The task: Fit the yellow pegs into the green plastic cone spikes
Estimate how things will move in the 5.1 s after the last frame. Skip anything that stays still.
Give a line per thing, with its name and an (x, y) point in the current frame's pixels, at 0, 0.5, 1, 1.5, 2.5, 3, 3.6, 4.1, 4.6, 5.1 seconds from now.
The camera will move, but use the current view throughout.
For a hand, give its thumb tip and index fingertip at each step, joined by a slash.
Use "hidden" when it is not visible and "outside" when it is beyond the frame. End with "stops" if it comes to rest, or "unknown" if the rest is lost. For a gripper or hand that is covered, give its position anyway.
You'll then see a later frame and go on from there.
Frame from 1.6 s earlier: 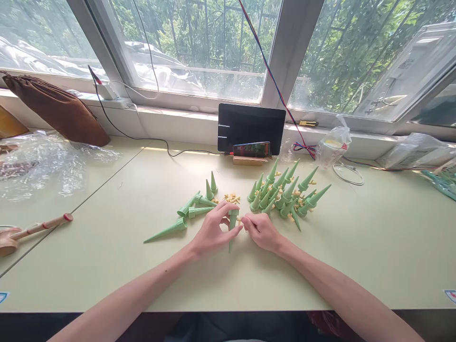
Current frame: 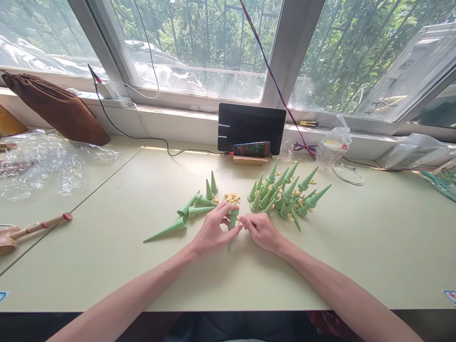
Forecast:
green plastic cone spike: (232, 224) (232, 223) (233, 223) (233, 223) (233, 223) (233, 222) (232, 219) (241, 217) (235, 209) (246, 197)
small yellow peg: (239, 222) (239, 221) (240, 222) (240, 222) (240, 222) (241, 220) (239, 216) (247, 212) (243, 207) hidden
left hand: (240, 224)/(243, 211) (239, 222)/(242, 211) (240, 223)/(243, 211) (239, 224)/(243, 211) (239, 224)/(242, 212) (239, 223)/(242, 212) (240, 220)/(241, 208) (236, 215)/(243, 204) (237, 213)/(239, 209) (246, 204)/(242, 207)
right hand: (242, 218)/(251, 232) (242, 218)/(247, 229) (242, 218)/(249, 230) (242, 217)/(250, 231) (242, 217)/(251, 231) (243, 217)/(250, 231) (243, 215)/(241, 221) (251, 208)/(252, 219) (252, 207)/(255, 223) (234, 231)/(245, 243)

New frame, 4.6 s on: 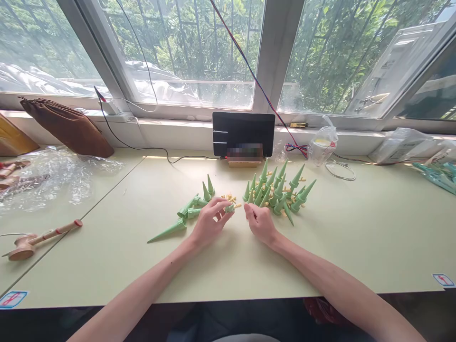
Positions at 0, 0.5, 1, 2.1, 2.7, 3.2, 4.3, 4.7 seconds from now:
green plastic cone spike: (229, 208) (240, 197) (246, 203) stops
green plastic cone spike: (206, 193) (206, 193) (206, 193) (206, 192) (202, 188) (221, 206) stops
left hand: (232, 212)/(234, 208) (242, 204)/(238, 207) (247, 209)/(243, 210) (208, 195)/(206, 196) (205, 190)/(202, 193) (224, 208)/(223, 208) stops
right hand: (245, 206)/(250, 221) (230, 229)/(241, 240) (230, 230)/(240, 241) (232, 228)/(246, 237) (233, 225)/(231, 226) (234, 225)/(229, 217) (233, 225)/(228, 212) (235, 225)/(228, 219)

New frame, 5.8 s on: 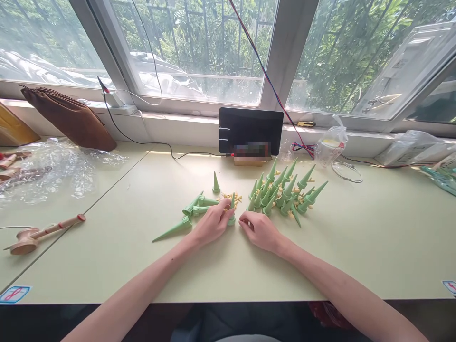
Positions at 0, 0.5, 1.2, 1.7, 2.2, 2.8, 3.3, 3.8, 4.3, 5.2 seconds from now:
green plastic cone spike: (232, 210) (233, 213) (235, 214) (235, 220) (234, 217) (233, 212) (230, 205) (233, 208) (233, 210) (235, 211)
small yellow peg: (242, 222) (241, 221) (242, 224) (243, 221) (242, 217) (241, 215) (243, 211) (240, 215) stops
left hand: (232, 211)/(230, 212) (233, 211)/(235, 213) (235, 219)/(237, 221) (242, 228)/(239, 228) (242, 222)/(241, 227) (238, 218)/(238, 218) (234, 207)/(233, 213) (238, 210)/(231, 219) (238, 211)/(236, 217) (238, 218)/(235, 222)
right hand: (244, 223)/(241, 226) (243, 221)/(240, 226) (243, 219)/(245, 226) (245, 216)/(247, 223) (244, 217)/(243, 218) (245, 217)/(243, 221) (247, 214)/(244, 216) (244, 219)/(241, 219) stops

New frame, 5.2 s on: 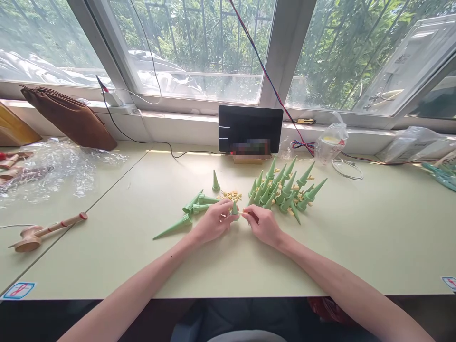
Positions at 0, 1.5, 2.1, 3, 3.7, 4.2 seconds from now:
left hand: (238, 215)/(235, 220) (236, 209)/(239, 209) (238, 215)/(242, 212) (238, 210)/(237, 206) (239, 210)/(236, 211) (240, 219)/(238, 213)
right hand: (245, 214)/(244, 217) (245, 212)/(241, 212) (246, 212)/(245, 218) (243, 214)/(241, 207) (244, 217)/(243, 222) (247, 215)/(246, 223)

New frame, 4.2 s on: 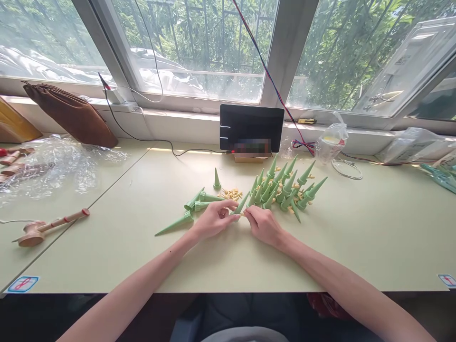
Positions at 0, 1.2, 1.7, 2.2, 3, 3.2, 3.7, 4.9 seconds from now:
green plastic cone spike: (241, 205) (240, 206) (237, 213) (237, 218) (239, 215) (239, 214) (245, 213) (241, 210)
left hand: (240, 216)/(239, 210) (236, 200)/(232, 207) (240, 207)/(237, 219) (240, 212)/(237, 223) (239, 215)/(238, 218) (239, 215)/(237, 219) (239, 216)/(245, 218) (240, 214)/(237, 220)

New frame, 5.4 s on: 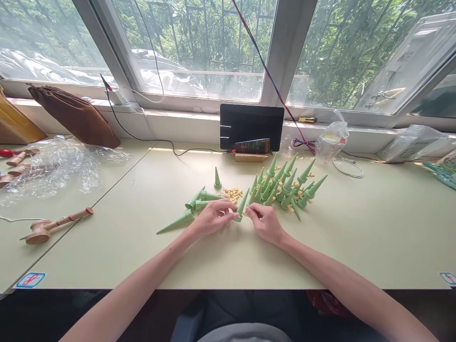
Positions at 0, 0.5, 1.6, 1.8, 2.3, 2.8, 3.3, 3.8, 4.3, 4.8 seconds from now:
green plastic cone spike: (242, 207) (244, 208) (236, 215) (237, 214) (239, 211) (240, 209) (242, 208) (244, 205) (240, 206) (240, 206)
left hand: (239, 214)/(239, 216) (239, 214)/(242, 210) (240, 210)/(235, 219) (241, 212)/(236, 219) (240, 212)/(238, 217) (240, 212)/(238, 215) (240, 213)/(241, 214) (240, 211)/(243, 210) (237, 201)/(234, 217) (241, 216)/(237, 219)

